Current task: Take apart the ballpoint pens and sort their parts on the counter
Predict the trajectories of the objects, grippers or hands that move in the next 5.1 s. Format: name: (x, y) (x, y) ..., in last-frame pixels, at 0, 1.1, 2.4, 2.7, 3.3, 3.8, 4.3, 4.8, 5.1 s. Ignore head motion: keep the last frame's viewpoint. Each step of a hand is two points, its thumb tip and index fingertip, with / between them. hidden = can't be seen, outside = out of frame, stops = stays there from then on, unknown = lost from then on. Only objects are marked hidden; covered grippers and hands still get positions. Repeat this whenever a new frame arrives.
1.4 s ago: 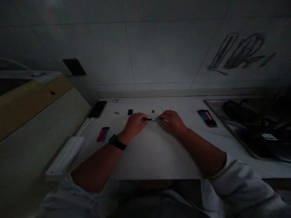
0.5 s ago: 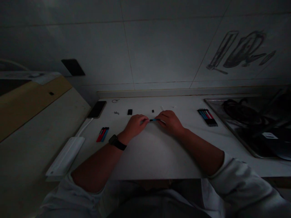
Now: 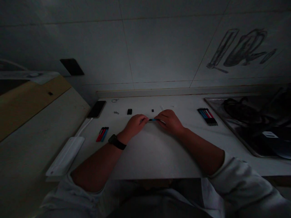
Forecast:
blue ballpoint pen with black grip: (154, 119) (154, 121) (154, 121) (154, 121) (155, 118) (156, 116) (164, 115) (168, 114) (169, 113)
right hand: (157, 121)/(154, 119) (156, 122)/(154, 121) (156, 122)/(153, 121) (156, 122)/(154, 121) (159, 118)/(157, 117) (159, 116)/(160, 114) (164, 111)/(165, 107) (167, 109)/(169, 102) (169, 108)/(171, 101)

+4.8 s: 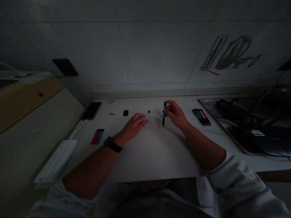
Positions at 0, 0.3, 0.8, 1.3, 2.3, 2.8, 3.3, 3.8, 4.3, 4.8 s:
blue ballpoint pen with black grip: (164, 114) (165, 114) (165, 113) (172, 108) (191, 119) (194, 119) (194, 118) stops
right hand: (163, 110)/(164, 103) (165, 109)/(166, 102) (166, 108)/(168, 102) (173, 104)/(176, 97) (187, 115)/(187, 108) (192, 114)/(188, 110) (193, 112)/(189, 109) (194, 113)/(190, 110) (191, 105)/(189, 101) (157, 124)/(151, 120)

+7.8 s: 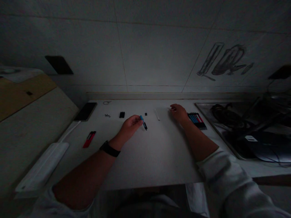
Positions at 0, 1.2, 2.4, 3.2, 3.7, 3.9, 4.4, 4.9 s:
blue pen barrel: (143, 122) (144, 124) (151, 123) (153, 132) (154, 136) stops
left hand: (143, 122)/(142, 121) (145, 126)/(145, 124) (141, 120)/(142, 118) (108, 115)/(109, 112) (109, 116)/(111, 114) (109, 117)/(111, 117) (119, 106)/(119, 107) (109, 103)/(110, 105)
right hand: (172, 110)/(170, 107) (153, 118)/(151, 118) (152, 119)/(152, 117) (149, 136)/(148, 135) (147, 132)/(146, 130) (148, 132)/(146, 130) (139, 121)/(136, 119) (130, 115)/(128, 114)

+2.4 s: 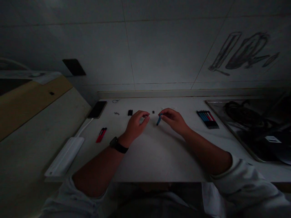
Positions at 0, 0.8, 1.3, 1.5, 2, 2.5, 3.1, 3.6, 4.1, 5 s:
blue pen barrel: (159, 121) (161, 129) (162, 134) stops
black pen grip section: (132, 113) (132, 113) (132, 113) (132, 113) (132, 113) (134, 112) (148, 110) (154, 116) (152, 117) (152, 119)
small silver pen tip: (118, 114) hidden hidden hidden hidden hidden (131, 106) (146, 117) (148, 118) (148, 119)
left hand: (149, 117)/(150, 115) (117, 113)/(118, 110) (118, 113)/(119, 112) (118, 115)/(120, 114) (127, 104)/(127, 105) (118, 101)/(119, 103) (132, 106)/(131, 106) (147, 118)/(146, 117) stops
right hand: (160, 116)/(160, 115) (157, 133)/(156, 133) (155, 130)/(153, 128) (155, 129)/(154, 127) (147, 119)/(144, 116) (138, 113)/(135, 111) (149, 112)/(148, 110) (156, 117)/(154, 114) (156, 119)/(154, 117) (156, 120)/(153, 119)

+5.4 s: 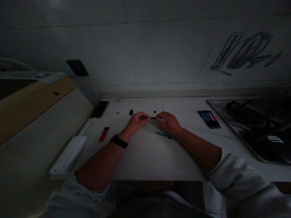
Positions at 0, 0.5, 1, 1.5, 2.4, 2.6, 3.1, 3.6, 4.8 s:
right hand: (156, 119)/(155, 119) (157, 121)/(156, 116) (157, 121)/(156, 119) (157, 121)/(156, 119) (156, 122)/(154, 117) (159, 113)/(157, 109) (160, 114)/(156, 110) (161, 113)/(159, 113) (156, 116)/(157, 115)

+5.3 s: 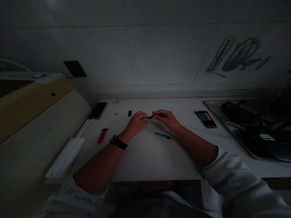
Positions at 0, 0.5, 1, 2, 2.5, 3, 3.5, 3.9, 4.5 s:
thin white ink refill: hidden (164, 114) (164, 114) (169, 116) (166, 117) (161, 116) (160, 118) (159, 119) (158, 117)
right hand: (154, 116)/(153, 115) (169, 113)/(165, 111) (170, 115)/(166, 115) (174, 119)/(172, 119) (168, 118)/(165, 119) (162, 117)/(159, 117) (161, 118)/(158, 118) (159, 120)/(156, 120) (163, 116)/(161, 115)

